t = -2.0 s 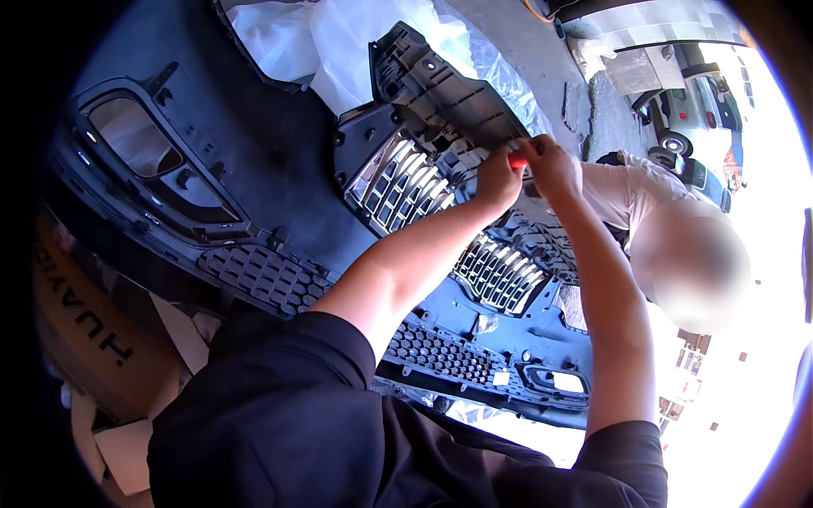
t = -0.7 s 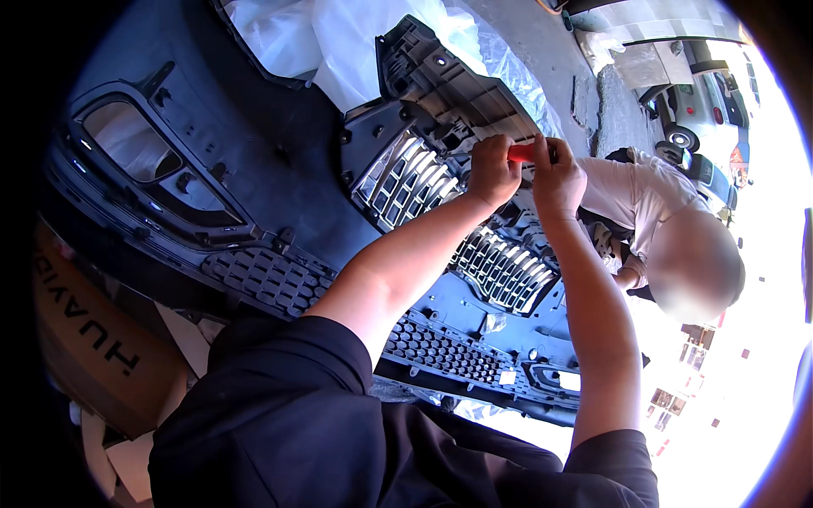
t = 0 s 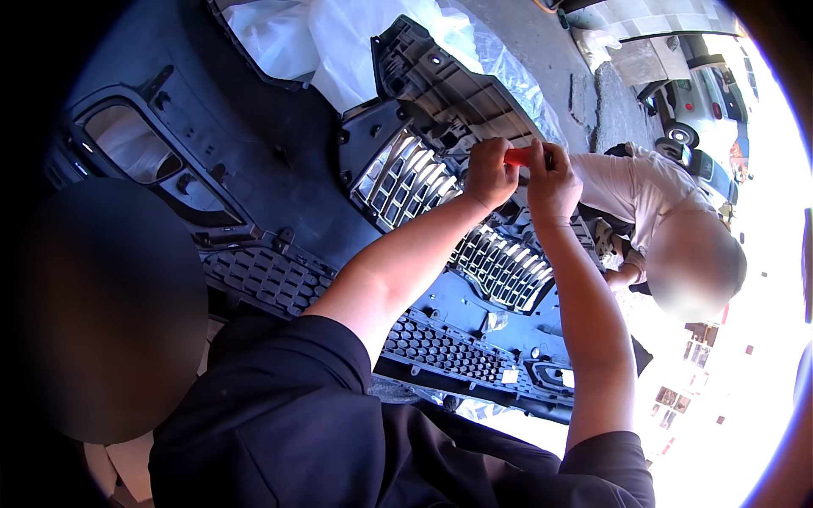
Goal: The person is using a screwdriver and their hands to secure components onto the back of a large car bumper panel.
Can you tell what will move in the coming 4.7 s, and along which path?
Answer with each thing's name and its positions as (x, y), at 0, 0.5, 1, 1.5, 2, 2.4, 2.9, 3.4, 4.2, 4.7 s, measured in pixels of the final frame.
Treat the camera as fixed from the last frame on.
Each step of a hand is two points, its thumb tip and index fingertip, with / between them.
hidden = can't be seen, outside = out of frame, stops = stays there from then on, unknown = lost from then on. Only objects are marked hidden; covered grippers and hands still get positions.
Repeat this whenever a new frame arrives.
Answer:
red-handled screwdriver: (514, 156) (512, 178) (498, 158) (496, 153) (502, 148) (502, 140) (500, 144) (510, 163) (585, 254) (508, 336)
left hand: (516, 153)/(511, 155) (513, 181)/(510, 157) (468, 147)/(484, 156) (468, 148)/(484, 147) (463, 149)/(479, 146) (458, 144)/(478, 145) (447, 155)/(443, 157) (432, 154)/(432, 153) (430, 147)/(428, 144) (419, 149)/(419, 145)
right hand: (534, 142)/(538, 150) (514, 172)/(523, 184) (511, 167)/(513, 155) (520, 144)/(520, 149) (517, 147)/(521, 147) (519, 139)/(523, 133) (516, 144)/(519, 133) (517, 166)/(517, 150) (577, 239)/(589, 216) (518, 333)/(519, 330)

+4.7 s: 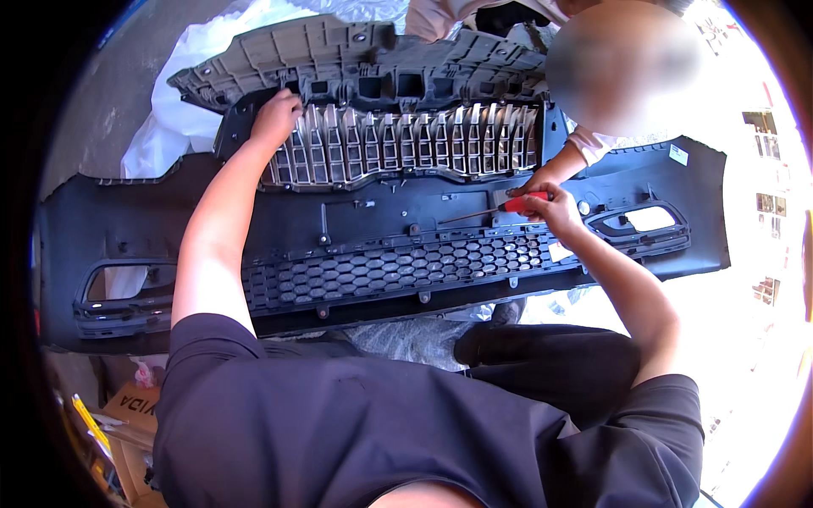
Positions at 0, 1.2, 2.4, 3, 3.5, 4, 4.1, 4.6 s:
red-handled screwdriver: (506, 207) (493, 223) stops
small metal screw: hidden hidden (440, 165) (441, 157) (432, 173) (424, 189) (427, 193) (402, 211)
left hand: (301, 110)/(299, 107) (377, 166)/(376, 165) (439, 168)/(444, 164) (440, 164)/(445, 159) (439, 154)/(444, 159) (417, 183)/(420, 189) (420, 191)/(421, 194) (383, 194)/(386, 194)
right hand: (525, 197)/(529, 193) (504, 211)/(505, 208) (446, 169)/(445, 163) (453, 167)/(447, 160) (449, 161)/(444, 155) (436, 195)/(433, 190) (436, 202)/(435, 196) (456, 207)/(458, 195)

